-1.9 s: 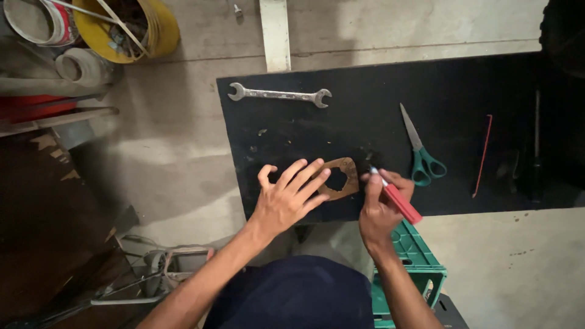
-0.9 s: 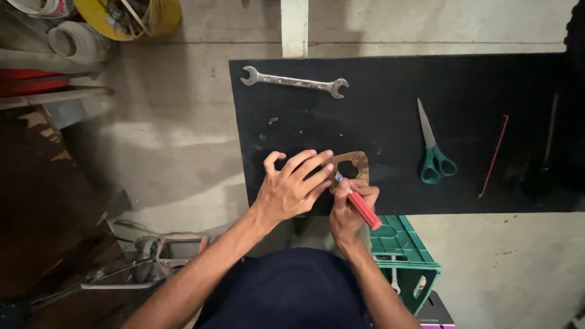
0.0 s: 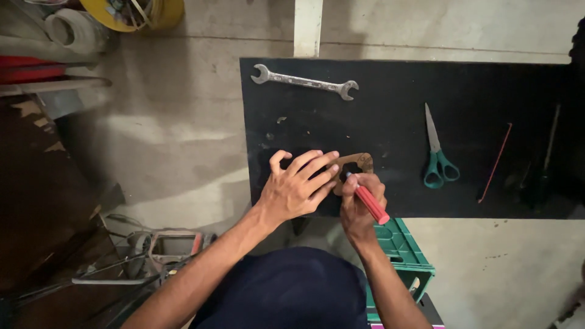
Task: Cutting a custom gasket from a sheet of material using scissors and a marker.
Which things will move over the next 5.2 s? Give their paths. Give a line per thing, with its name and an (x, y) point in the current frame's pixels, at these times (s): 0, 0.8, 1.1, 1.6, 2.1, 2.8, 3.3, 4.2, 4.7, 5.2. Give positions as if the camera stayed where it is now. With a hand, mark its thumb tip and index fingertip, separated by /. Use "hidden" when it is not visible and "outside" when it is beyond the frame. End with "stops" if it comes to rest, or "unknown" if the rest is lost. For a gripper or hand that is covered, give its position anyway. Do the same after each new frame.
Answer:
brown cut-out gasket: (352, 172) (352, 172) (352, 172) (352, 172) (352, 172) (351, 177) (363, 174) (367, 165) stops
red-handled craft knife: (367, 198) (364, 199) (363, 200) (361, 201) (363, 200) (400, 226) (411, 222) (389, 211) (386, 211) (383, 211)
left hand: (336, 180)/(341, 167) (334, 180)/(339, 167) (334, 179)/(339, 168) (335, 179)/(338, 167) (335, 179)/(339, 166) (345, 196)/(333, 183) (360, 194)/(359, 170) (358, 178)/(366, 160) (361, 181)/(365, 158) (362, 182)/(364, 158)
right hand: (353, 177)/(359, 180) (351, 175)/(355, 179) (350, 175)/(354, 178) (348, 176)/(354, 182) (349, 176)/(354, 180) (391, 206)/(394, 201) (400, 201)/(404, 194) (375, 190)/(382, 193) (374, 188)/(381, 192) (372, 186)/(378, 191)

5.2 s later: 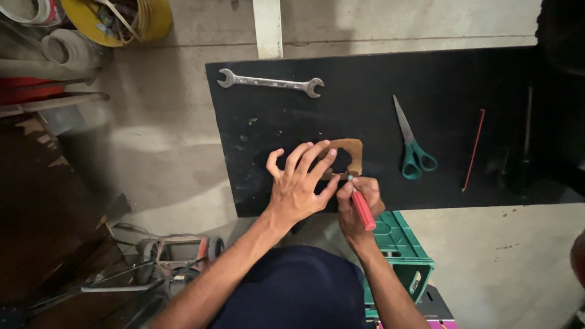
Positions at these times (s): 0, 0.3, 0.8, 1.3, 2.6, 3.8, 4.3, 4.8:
red-handled craft knife: (361, 204) (360, 205) (366, 208) (362, 196) (378, 192) (376, 202) (370, 200) (365, 202)
right hand: (349, 180)/(355, 184) (347, 181)/(354, 185) (350, 187)/(357, 184) (342, 181)/(345, 177) (359, 177)/(360, 176) (357, 181)/(365, 187) (355, 179)/(362, 184) (352, 179)/(359, 184)

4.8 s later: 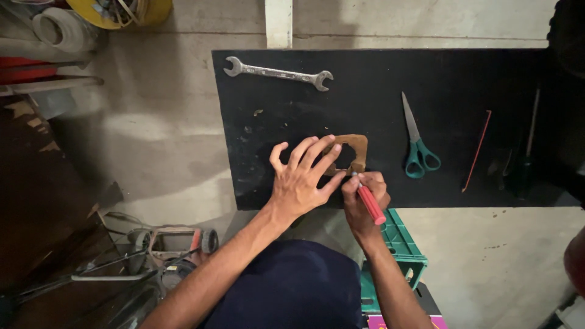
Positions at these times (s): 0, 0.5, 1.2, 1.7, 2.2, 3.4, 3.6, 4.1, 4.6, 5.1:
red-handled craft knife: (368, 199) (368, 200) (369, 199) (391, 206) (394, 191) (374, 188) stops
left hand: (342, 171)/(340, 147) (343, 172)/(341, 148) (343, 172)/(341, 148) (345, 174)/(342, 144) (340, 180)/(310, 150) (348, 171)/(351, 150) stops
right hand: (355, 176)/(363, 181) (355, 177)/(361, 183) (355, 179)/(363, 183) (378, 184)/(386, 187) (382, 170)/(390, 170) (360, 167)/(363, 169) stops

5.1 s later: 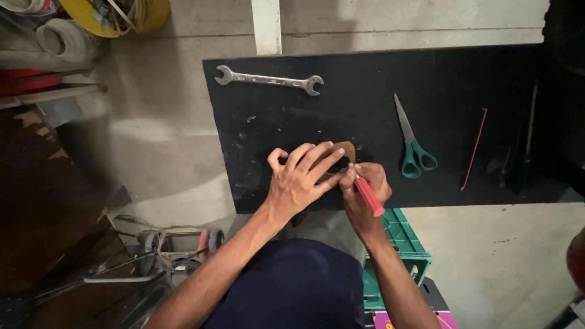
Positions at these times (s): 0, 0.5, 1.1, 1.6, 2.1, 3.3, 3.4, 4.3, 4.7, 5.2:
red-handled craft knife: (366, 190) (368, 192) (366, 191) (367, 192) (393, 198) (370, 191) (369, 191) (403, 207) (400, 195) (373, 174)
left hand: (340, 174)/(342, 152) (341, 174)/(343, 152) (341, 174)/(343, 152) (341, 175)/(343, 153) (337, 180)/(342, 160) (360, 167)/(358, 158) (355, 167)/(355, 157) (335, 193)/(319, 157) (321, 183)/(315, 167) (326, 184)/(320, 158)
right hand: (353, 166)/(357, 170) (353, 170)/(359, 173) (349, 170)/(355, 172) (351, 169)/(356, 171) (373, 184)/(376, 183) (351, 177)/(365, 176) (351, 176)/(365, 174) (395, 187)/(397, 178) (392, 173)/(400, 167) (351, 168)/(370, 163)

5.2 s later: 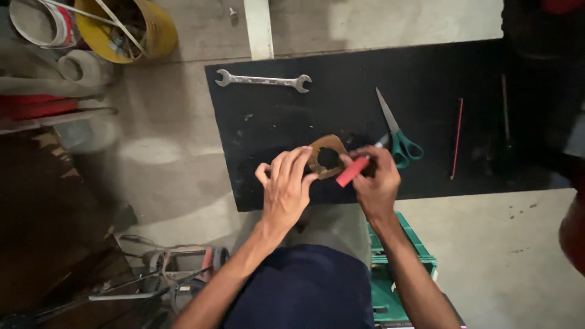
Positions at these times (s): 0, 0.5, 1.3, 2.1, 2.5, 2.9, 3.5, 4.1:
brown cut-out gasket: (327, 156) (333, 160) (334, 157) (341, 165) (336, 166) (336, 167) (337, 158) (335, 154)
red-handled craft knife: (360, 163) (376, 186) (372, 193) (413, 201) (419, 200) (416, 198) (421, 199) (360, 176)
left hand: (317, 175)/(310, 149) (321, 171)/(320, 163) (333, 171)/(334, 151) (332, 169)/(335, 170) (319, 180)/(329, 178) (321, 180)/(328, 178) (324, 158)/(316, 147) (323, 163)/(323, 147)
right hand: (340, 159)/(357, 152) (365, 170)/(379, 165) (360, 177)/(362, 173) (405, 186)/(402, 178) (410, 184)/(408, 178) (406, 182)/(404, 176) (411, 181)/(407, 175) (343, 160)/(348, 160)

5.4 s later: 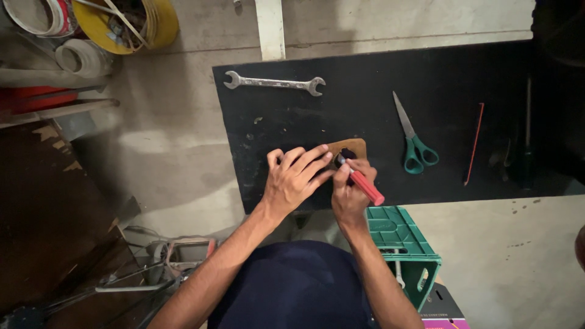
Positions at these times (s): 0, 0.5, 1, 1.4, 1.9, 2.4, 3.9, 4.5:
brown cut-out gasket: (346, 158) (346, 158) (346, 158) (346, 159) (343, 160) (331, 168) (349, 181) (334, 207)
red-handled craft knife: (361, 182) (362, 182) (388, 186) (400, 196) (437, 169) (449, 148) (456, 155) (456, 155)
left hand: (331, 170)/(331, 156) (331, 170)/(332, 156) (334, 172)/(334, 155) (355, 186)/(354, 181) (336, 169)/(325, 146) (330, 164)/(330, 154) (333, 181)/(329, 160) (315, 221)/(316, 196)
right hand: (347, 164)/(351, 165) (346, 164)/(351, 166) (369, 171)/(368, 171) (375, 191)/(372, 190) (413, 166)/(417, 168) (442, 160)/(459, 158) (387, 201)/(379, 186) (360, 224)/(357, 219)

